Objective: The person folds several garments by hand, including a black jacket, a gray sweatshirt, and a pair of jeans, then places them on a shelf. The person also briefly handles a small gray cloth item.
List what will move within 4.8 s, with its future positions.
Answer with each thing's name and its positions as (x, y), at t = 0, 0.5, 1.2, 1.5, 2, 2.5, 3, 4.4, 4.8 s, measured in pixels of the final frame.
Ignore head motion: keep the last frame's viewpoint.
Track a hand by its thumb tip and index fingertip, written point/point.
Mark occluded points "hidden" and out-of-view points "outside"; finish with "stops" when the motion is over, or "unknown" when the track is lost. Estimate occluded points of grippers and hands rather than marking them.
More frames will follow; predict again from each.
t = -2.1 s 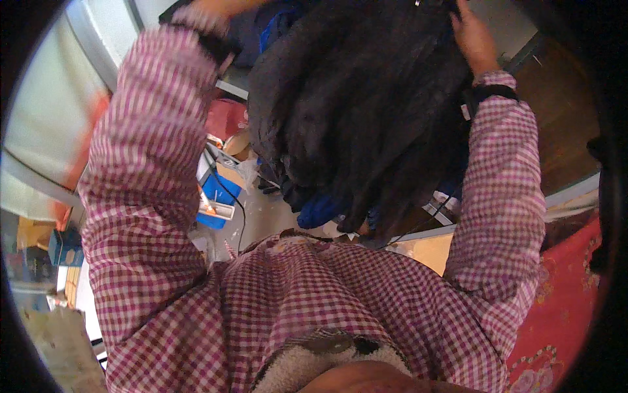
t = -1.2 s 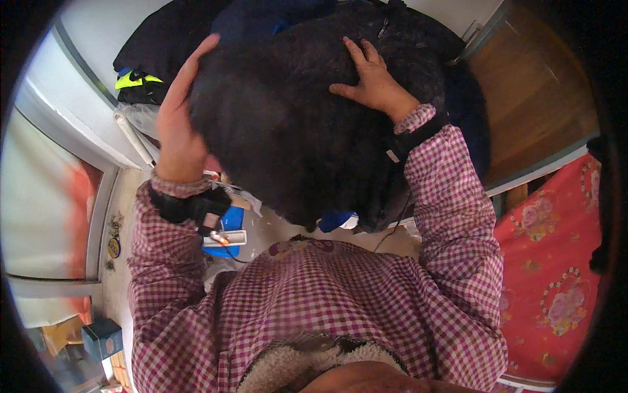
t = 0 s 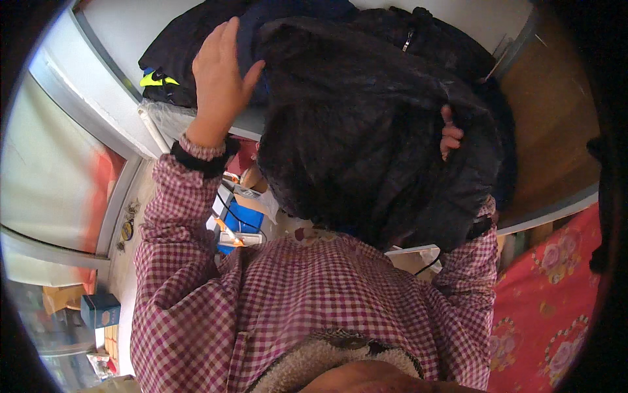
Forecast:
black quilted jacket: (368, 128) (360, 137) (373, 126) (357, 111) (349, 110) (354, 115) (365, 117) (389, 133) (377, 127)
left hand: (261, 58)/(240, 19) (335, 56)/(334, 26) (302, 3)/(312, 5) outside (280, 15)/(279, 11) (287, 18)/(282, 15) (299, 2)/outside (342, 97)/(362, 65) (341, 97)/(363, 68)
right hand: (476, 122)/(451, 100) (448, 128)/(412, 133) (485, 172)/(450, 166) (427, 184)/(439, 141) (408, 159)/(401, 146) (387, 158)/(371, 130) (430, 130)/(421, 114) (510, 207)/(519, 195) (492, 160)/(494, 151)

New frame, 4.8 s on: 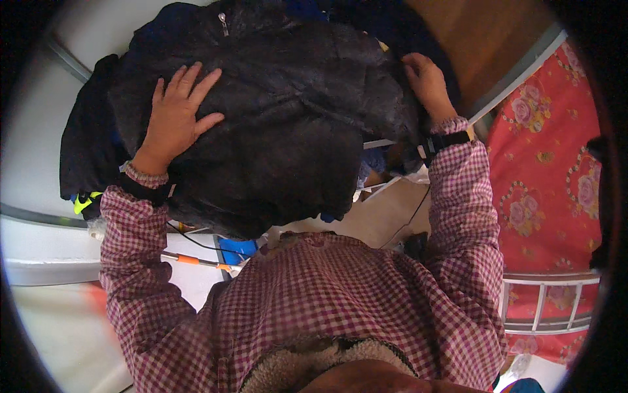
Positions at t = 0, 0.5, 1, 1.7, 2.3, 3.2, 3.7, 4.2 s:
black quilted jacket: (270, 113) (281, 110) (263, 109) (268, 101) (257, 92) (215, 120) (210, 128) (229, 123)
left hand: (217, 112)/(217, 71) (217, 114)/(220, 72) (218, 117)/(233, 71) (322, 137)/(335, 97) (328, 136)/(341, 95) (137, 83)/(103, 97) (144, 112)/(144, 99) (129, 124)/(111, 122)
right hand: (409, 65)/(405, 54) (371, 120)/(379, 82) (361, 82)/(368, 62) (413, 150)/(439, 134) (480, 141)/(470, 112) (245, 39)/(231, 55) (332, 105)/(289, 80) (339, 109)/(321, 84)

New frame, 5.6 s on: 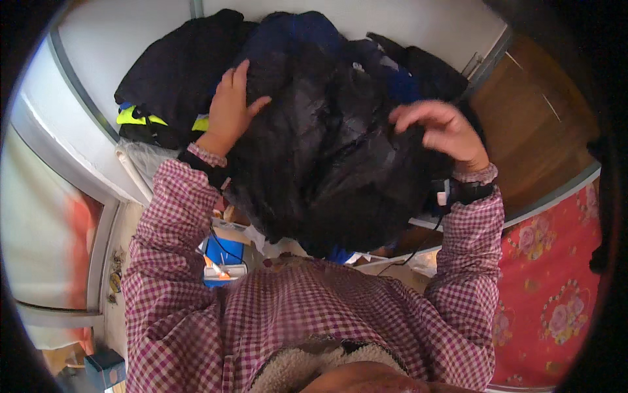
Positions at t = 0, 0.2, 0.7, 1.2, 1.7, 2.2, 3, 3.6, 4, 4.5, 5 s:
black quilted jacket: (329, 147) (324, 151) (339, 152) (370, 127) (386, 132) (368, 153) (397, 139) (399, 137) (401, 149) (389, 146) (382, 146)
left hand: (265, 98)/(245, 61) (258, 91)/(237, 50) (247, 45)/(247, 22) outside (312, 9)/outside (259, 120)/(285, 107) (351, 110)/(385, 100) (357, 83)/(388, 76) (368, 120)/(403, 118) (325, 190)/(363, 176) (310, 150)/(277, 108)
right hand: (415, 142)/(399, 122) (416, 135)/(418, 107) (479, 90)/(478, 76) (485, 38)/(491, 34) (483, 74)/(485, 67) (473, 179)/(472, 158) (402, 205)/(398, 181) (402, 199)/(395, 168) (395, 181)/(393, 148) (426, 223)/(439, 201) (433, 199)/(473, 200)

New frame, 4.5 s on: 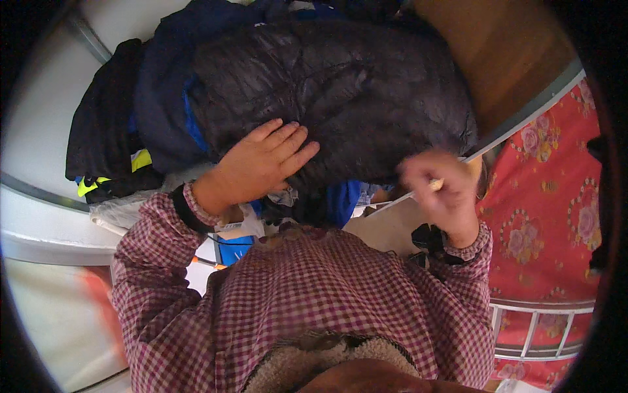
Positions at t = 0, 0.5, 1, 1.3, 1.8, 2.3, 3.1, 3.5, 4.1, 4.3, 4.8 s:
black quilted jacket: (334, 103) (330, 103) (336, 124) (345, 131) (344, 105) (355, 117) (434, 52) (412, 56) (397, 42) (382, 42) (408, 57)
left hand: (283, 175)/(317, 147) (249, 140)/(198, 114) (249, 147)/(223, 122) (259, 154)/(241, 127) (252, 142)/(232, 101) (249, 144)/(232, 112) (395, 26)/outside (391, 38)/(380, 9) (409, 58)/(403, 40) (375, 159)/(386, 124) (244, 264)/(239, 256)
right hand: (406, 181)/(416, 151) (416, 142)/(463, 131) (435, 158)/(427, 142) (436, 183)/(432, 161) (445, 188)/(438, 163) (444, 186)/(442, 163) (409, 96)/(397, 94) (447, 107)/(447, 68) (425, 92)/(424, 65) (398, 28)/(390, 5) (412, 37)/(412, 30)

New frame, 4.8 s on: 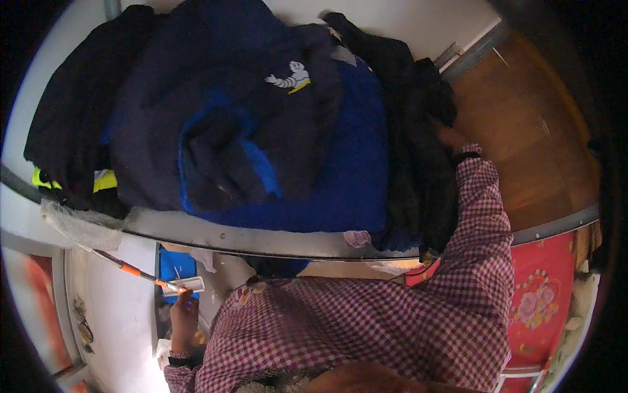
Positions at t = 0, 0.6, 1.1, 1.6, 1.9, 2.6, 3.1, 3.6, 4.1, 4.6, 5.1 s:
black quilted jacket: (420, 147) (423, 151) (437, 176) stops
gray garment: hidden hidden (251, 328) (251, 328) (251, 328) (259, 325) (276, 321) (254, 357) (238, 364) (230, 366) (249, 360)
left hand: (196, 300)/(192, 290) (193, 298)/(187, 289) (258, 359)/(259, 361) (329, 354)/(329, 355) (336, 353)/(337, 353) (290, 339)/(287, 338) (289, 357)/(290, 357) outside outside outside outside
right hand: (427, 121)/(428, 112) (425, 97)/(432, 78) (380, 91)/(365, 78) (333, 64)/(319, 53) (329, 38)/(314, 21) (323, 306)/(319, 303) (315, 310)/(311, 308) outside outside outside outside

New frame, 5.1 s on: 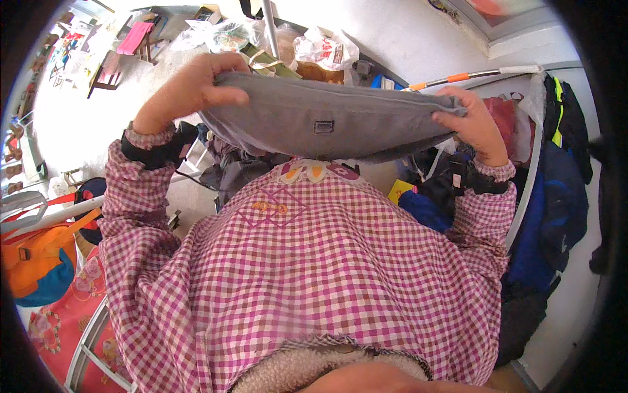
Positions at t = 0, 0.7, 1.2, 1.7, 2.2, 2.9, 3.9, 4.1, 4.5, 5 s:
gray garment: (329, 118) (339, 84) (347, 97) (342, 109) (344, 122) (345, 103) (295, 68) (318, 78) (344, 146) (392, 136)
left hand: (245, 90)/(242, 79) (348, 70)/(353, 69) (368, 77)/(360, 48) (380, 118)/(373, 86) (382, 130)/(387, 119) (380, 115)/(373, 84) (416, 72)/(452, 18) unknown
right hand: (432, 117)/(431, 96) (366, 90)/(366, 69) (388, 97)/(384, 73) (418, 109)/(398, 88) (402, 117)/(387, 103) (417, 104)/(408, 84) (436, 176)/(422, 153) (440, 168)/(421, 151) (393, 141)/(373, 128) (436, 141)/(412, 120)

